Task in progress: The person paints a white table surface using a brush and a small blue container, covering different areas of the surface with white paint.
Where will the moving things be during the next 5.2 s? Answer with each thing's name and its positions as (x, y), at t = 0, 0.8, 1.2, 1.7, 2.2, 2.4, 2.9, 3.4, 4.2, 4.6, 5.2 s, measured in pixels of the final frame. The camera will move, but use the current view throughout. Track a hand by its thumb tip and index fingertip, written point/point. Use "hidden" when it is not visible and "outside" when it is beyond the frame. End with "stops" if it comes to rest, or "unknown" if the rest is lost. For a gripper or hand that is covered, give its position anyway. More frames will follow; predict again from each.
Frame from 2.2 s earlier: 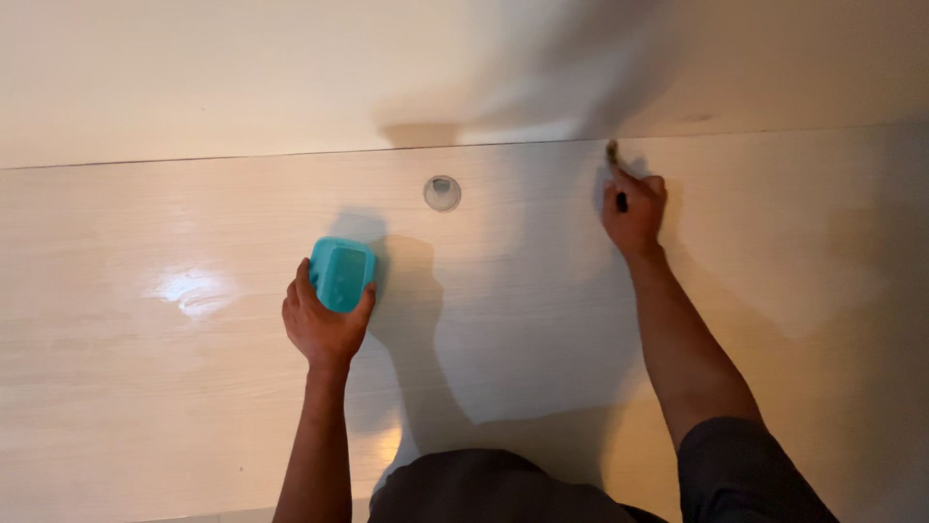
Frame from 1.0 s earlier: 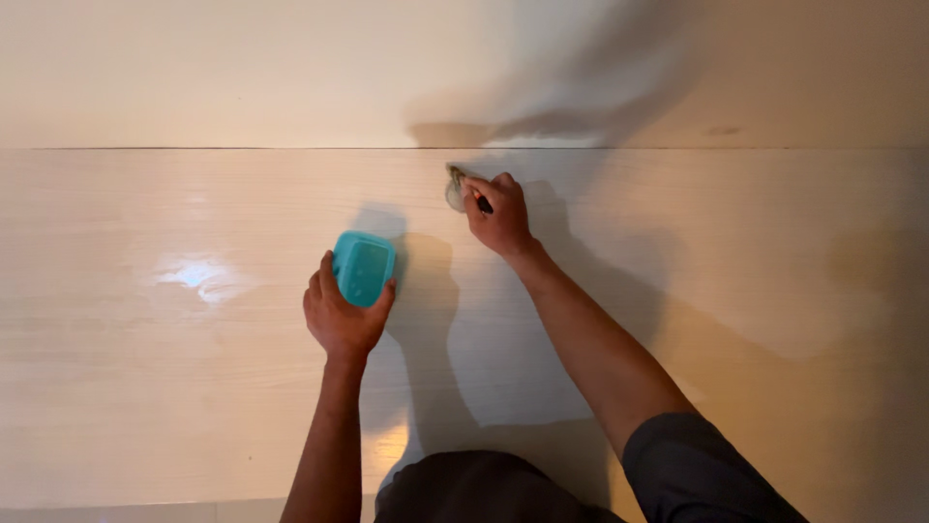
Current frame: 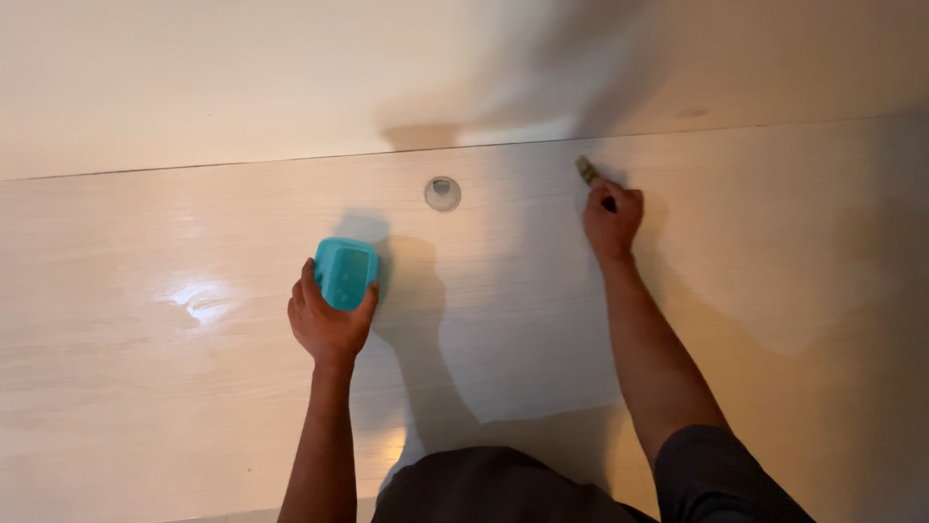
small paintbrush with black-tipped handle: (597, 183) (663, 192) (572, 201) (469, 218) (441, 226) (464, 216) (432, 232) (484, 200) (472, 202) (455, 215) (568, 204)
right hand: (599, 191)/(600, 184) (667, 192)/(667, 181) (568, 208)/(565, 196) (466, 225)/(462, 216) (437, 231)/(434, 222) (463, 223)/(459, 216) (430, 243)/(424, 227) (482, 209)/(482, 196) (471, 212)/(469, 198) (451, 224)/(448, 216) (568, 210)/(567, 201)

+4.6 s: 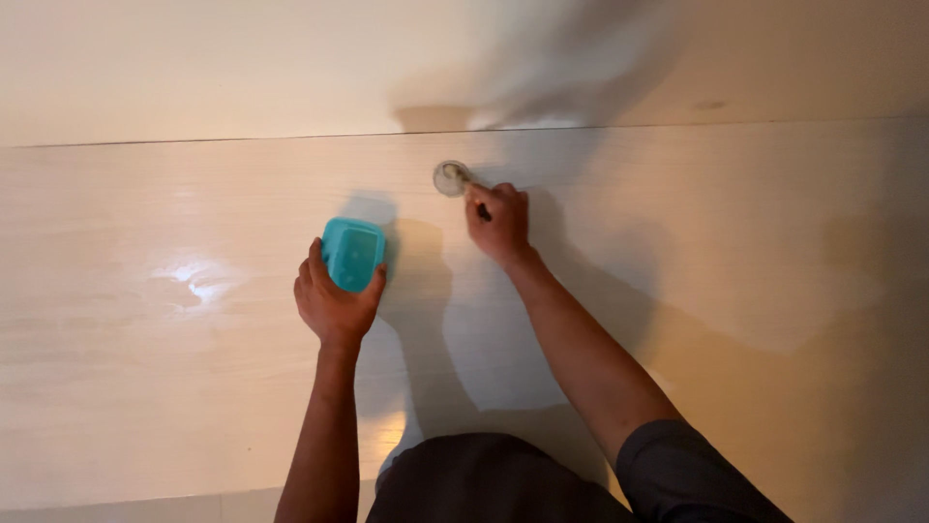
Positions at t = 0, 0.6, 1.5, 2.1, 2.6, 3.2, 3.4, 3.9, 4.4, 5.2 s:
small paintbrush with black-tipped handle: (470, 192) (587, 184) (666, 198) (524, 192) (470, 209) (457, 200) (485, 198) (591, 197) (694, 200) (577, 208)
right hand: (466, 201)/(462, 193) (587, 191)/(586, 182) (661, 202)/(669, 177) (518, 199)/(521, 189) (463, 215)/(465, 204) (453, 203)/(457, 192) (484, 198)/(487, 189) (596, 199)/(587, 193) (691, 199)/(694, 190) (570, 214)/(576, 200)

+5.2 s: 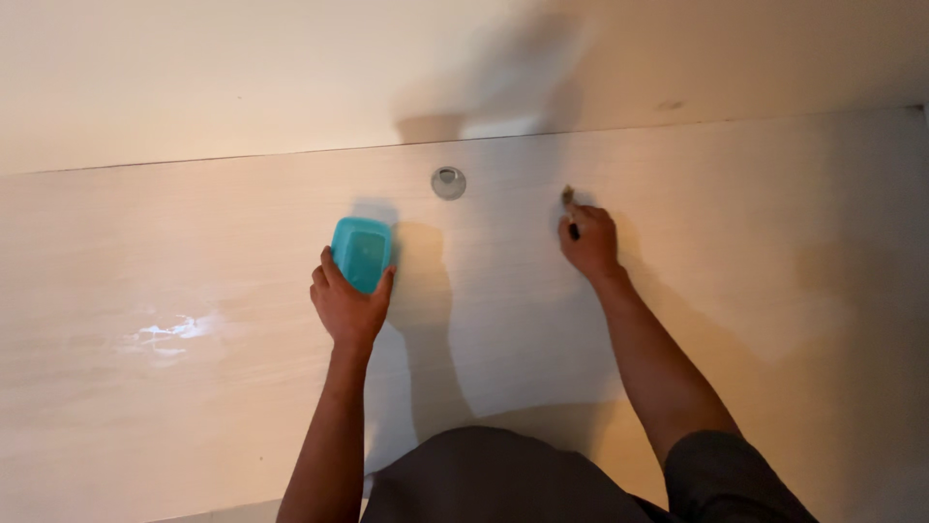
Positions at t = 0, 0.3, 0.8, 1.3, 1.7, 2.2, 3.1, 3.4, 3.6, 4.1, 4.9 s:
small paintbrush with black-tipped handle: (570, 212) (524, 217) (477, 210) (471, 206) (524, 199) (639, 198) (597, 209) (539, 218) (502, 224) (495, 231) (643, 230)
right hand: (564, 217)/(569, 205) (517, 224)/(520, 211) (470, 208)/(471, 209) (458, 209)/(466, 204) (516, 199)/(519, 196) (629, 196)/(635, 195) (585, 206)/(592, 206) (526, 219)/(534, 215) (492, 226)/(497, 219) (486, 231)/(490, 228) (636, 230)/(642, 230)

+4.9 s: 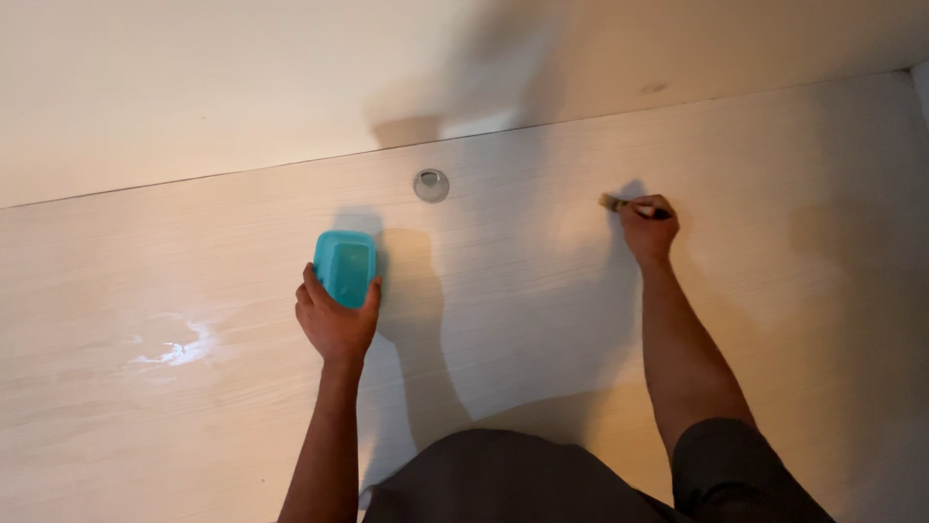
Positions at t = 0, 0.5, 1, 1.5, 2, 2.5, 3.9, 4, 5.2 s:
small turquoise plastic container: (345, 267) (347, 266) (346, 267) (346, 265) (346, 267) (343, 264) (374, 314) (373, 315) (361, 315)
small paintbrush with black-tipped handle: (634, 208) (644, 217) (539, 233) (457, 252) (505, 243) (585, 233) (532, 242) (513, 245) (535, 242)
left hand: (377, 283)/(308, 266) (379, 281)/(310, 262) (377, 281)/(309, 262) (378, 280)/(309, 261) (378, 282)/(308, 262) (376, 283)/(305, 261) (401, 336)/(340, 309) (402, 338)/(339, 310) (385, 338)/(327, 309)
right hand: (627, 208)/(633, 207) (637, 215)/(641, 210) (530, 233)/(537, 226) (449, 257)/(452, 249) (497, 244)/(502, 241) (578, 235)/(582, 232) (525, 245)/(530, 242) (504, 250)/(510, 243) (529, 241)/(533, 238)

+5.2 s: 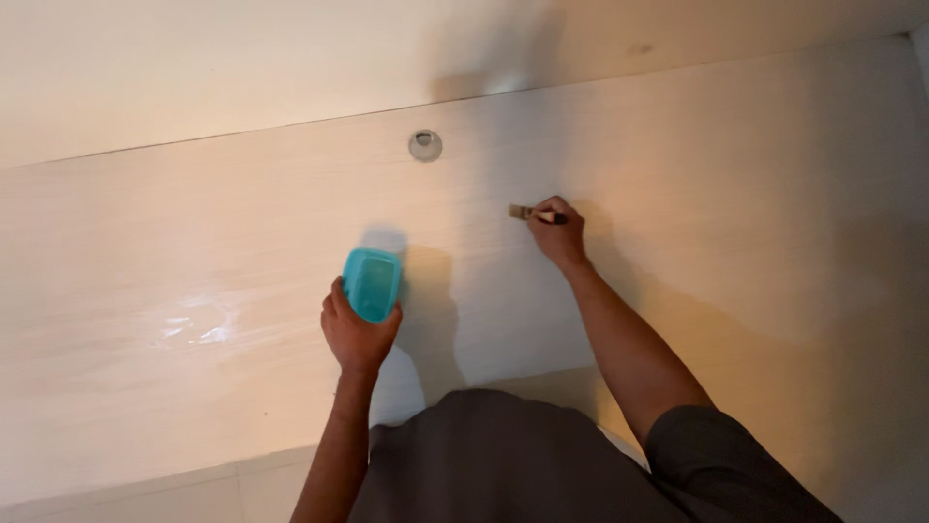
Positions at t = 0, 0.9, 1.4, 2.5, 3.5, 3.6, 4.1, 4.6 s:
small turquoise plastic container: (372, 283) (359, 270) (358, 270) (358, 272) (351, 269) (352, 273) (372, 298) (369, 297)
small paintbrush with black-tipped handle: (539, 215) (660, 200) (589, 213) (456, 244) (620, 227) (633, 229) (649, 229) (557, 235)
left hand: (394, 306)/(339, 277) (381, 294)/(325, 262) (379, 295)/(323, 263) (381, 297)/(323, 266) (373, 293)/(320, 263) (373, 297)/(320, 266) (394, 321)/(338, 290) (392, 322)/(337, 291)
right hand: (532, 215)/(537, 212) (652, 199)/(657, 199) (579, 215)/(584, 213) (447, 248)/(453, 244) (611, 226)/(618, 228) (625, 224)/(633, 227) (642, 229)/(646, 223) (551, 235)/(553, 233)

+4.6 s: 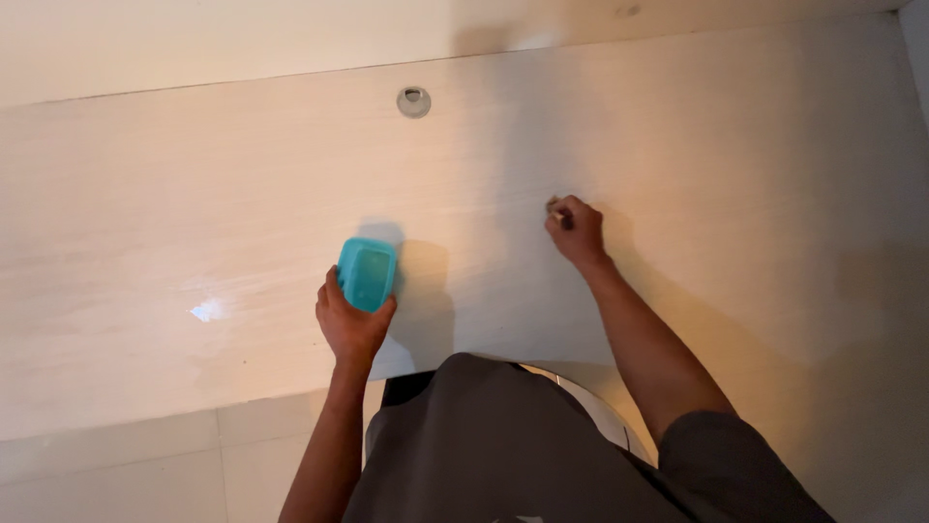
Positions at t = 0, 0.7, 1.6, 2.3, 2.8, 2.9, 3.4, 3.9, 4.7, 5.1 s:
small turquoise plastic container: (366, 273) (364, 270) (364, 272) (367, 269) (379, 268) stops
small paintbrush with black-tipped handle: (559, 214) (459, 230) (553, 217) (651, 212) (655, 208) (635, 208) (531, 225) (476, 243) (389, 245) (384, 254)
left hand: (389, 298)/(332, 267) (387, 295)/(328, 263) (389, 294)/(329, 265) (390, 293)/(331, 263) (403, 298)/(333, 266) (405, 301)/(340, 271) (410, 300)/(348, 269) (415, 300)/(355, 267) stops
right hand: (552, 214)/(555, 211) (452, 235)/(457, 230) (542, 216)/(547, 213) (643, 213)/(647, 213) (649, 203)/(654, 205) (629, 208)/(632, 204) (527, 227)/(527, 223) (457, 250)/(464, 250) (380, 253)/(388, 249) (377, 261)/(382, 261)

